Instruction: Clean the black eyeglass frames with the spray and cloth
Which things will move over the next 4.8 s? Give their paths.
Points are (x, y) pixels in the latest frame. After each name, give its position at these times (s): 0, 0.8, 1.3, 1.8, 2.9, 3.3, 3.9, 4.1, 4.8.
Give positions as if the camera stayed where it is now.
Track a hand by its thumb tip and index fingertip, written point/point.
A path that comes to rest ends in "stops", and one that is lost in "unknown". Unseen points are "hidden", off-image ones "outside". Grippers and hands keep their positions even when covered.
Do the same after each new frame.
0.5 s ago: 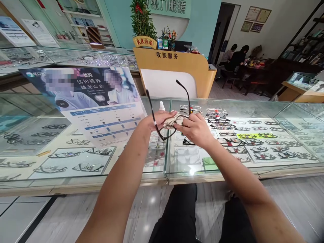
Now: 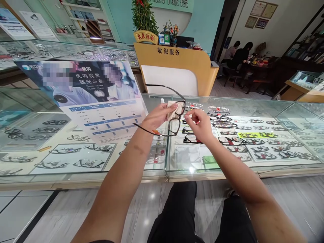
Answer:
black eyeglasses with orange tag: (179, 117) (185, 114) (186, 115) (187, 116) (188, 120) (190, 118) (190, 118) (190, 119) (193, 118)
beige cleaning cloth: (175, 109) (178, 105) (178, 107) hidden (179, 113) (179, 112) (181, 112) stops
right hand: (183, 117)/(183, 119) (186, 113)/(185, 116) (187, 113)/(185, 116) (189, 114)/(188, 119) (188, 117)/(187, 122) (190, 114)/(189, 119) (190, 115)/(189, 119) (189, 116)/(189, 120) (191, 114)/(192, 119)

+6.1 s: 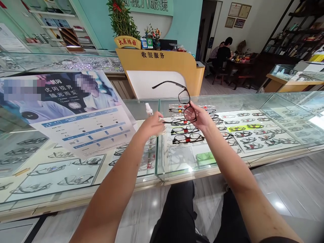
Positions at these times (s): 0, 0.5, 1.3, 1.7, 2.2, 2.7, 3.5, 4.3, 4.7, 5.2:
black eyeglasses with orange tag: (188, 105) (195, 102) (179, 110) (161, 104) (157, 104) (169, 98) (176, 100) stops
left hand: (166, 124)/(163, 119) (187, 127)/(190, 116) (157, 101)/(159, 102) (151, 97)/(152, 101) (144, 96)/(148, 99) unknown
right hand: (187, 99)/(189, 105) (196, 96)/(193, 103) (197, 104)/(192, 99) (186, 108)/(177, 107) (179, 115)/(176, 112) (187, 103)/(185, 101) (195, 101)/(196, 98) (183, 107)/(192, 94) stops

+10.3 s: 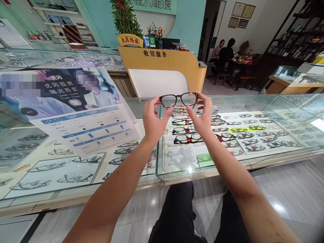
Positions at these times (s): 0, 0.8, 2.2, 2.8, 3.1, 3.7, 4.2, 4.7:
black eyeglasses with orange tag: (179, 99) (178, 99) (174, 102) (172, 100) (174, 102) (176, 103) (176, 104) (182, 109)
left hand: (171, 109)/(161, 97) (172, 110)/(156, 94) (172, 110)/(150, 95) (170, 108)/(151, 94) (173, 110)/(154, 95) (174, 110)/(158, 97) (174, 111)/(156, 94) (182, 116)/(169, 97)
right hand: (187, 107)/(197, 94) (187, 108)/(195, 93) (188, 106)/(186, 97) (194, 101)/(189, 96) (193, 100)/(188, 98) (195, 100)/(187, 101) (192, 102)/(188, 101) (184, 108)/(182, 109)

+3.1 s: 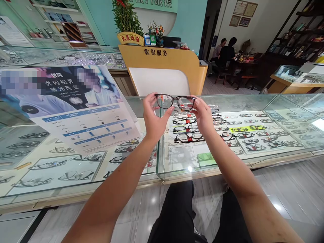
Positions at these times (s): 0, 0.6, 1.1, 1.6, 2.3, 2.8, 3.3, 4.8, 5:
black eyeglasses with orange tag: (175, 101) (177, 102) (177, 103) (183, 108) (181, 112) (181, 110) (178, 108) (213, 111) (212, 112)
left hand: (174, 109)/(155, 93) (174, 109)/(159, 95) (175, 110)/(157, 92) (183, 115)/(170, 95) (179, 115)/(168, 94) (176, 111)/(165, 96) (181, 113)/(180, 113) (217, 126)/(216, 128) (214, 127)/(212, 129)
right hand: (194, 99)/(189, 97) (196, 99)/(188, 99) (193, 101)/(188, 100) (185, 107)/(183, 108) (184, 111)/(182, 114) (182, 111)/(181, 113) (181, 109)/(178, 111) unknown

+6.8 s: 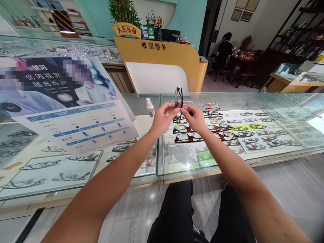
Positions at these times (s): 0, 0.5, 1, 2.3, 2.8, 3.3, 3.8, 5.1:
small white spray bottle: (150, 109) (150, 109) (150, 109) (150, 109) (150, 109) (150, 106) (153, 103) (167, 111)
dark eyeglasses with red tag: (179, 105) (175, 105) (177, 106) (178, 103) (184, 103) (188, 100) (188, 100) (180, 105)
left hand: (181, 109)/(176, 109) (177, 106)/(172, 106) (177, 107)/(175, 108) (181, 108)/(175, 107) (174, 104)/(167, 103) (157, 107)/(148, 101) (161, 102)/(157, 101) (170, 99)/(171, 115)
right hand: (180, 108)/(182, 115) (187, 103)/(187, 110) (199, 98)/(201, 95) (179, 115)/(179, 107) (177, 115)/(175, 110) (181, 111)/(178, 106) (182, 110)/(179, 105) (181, 113)/(175, 117)

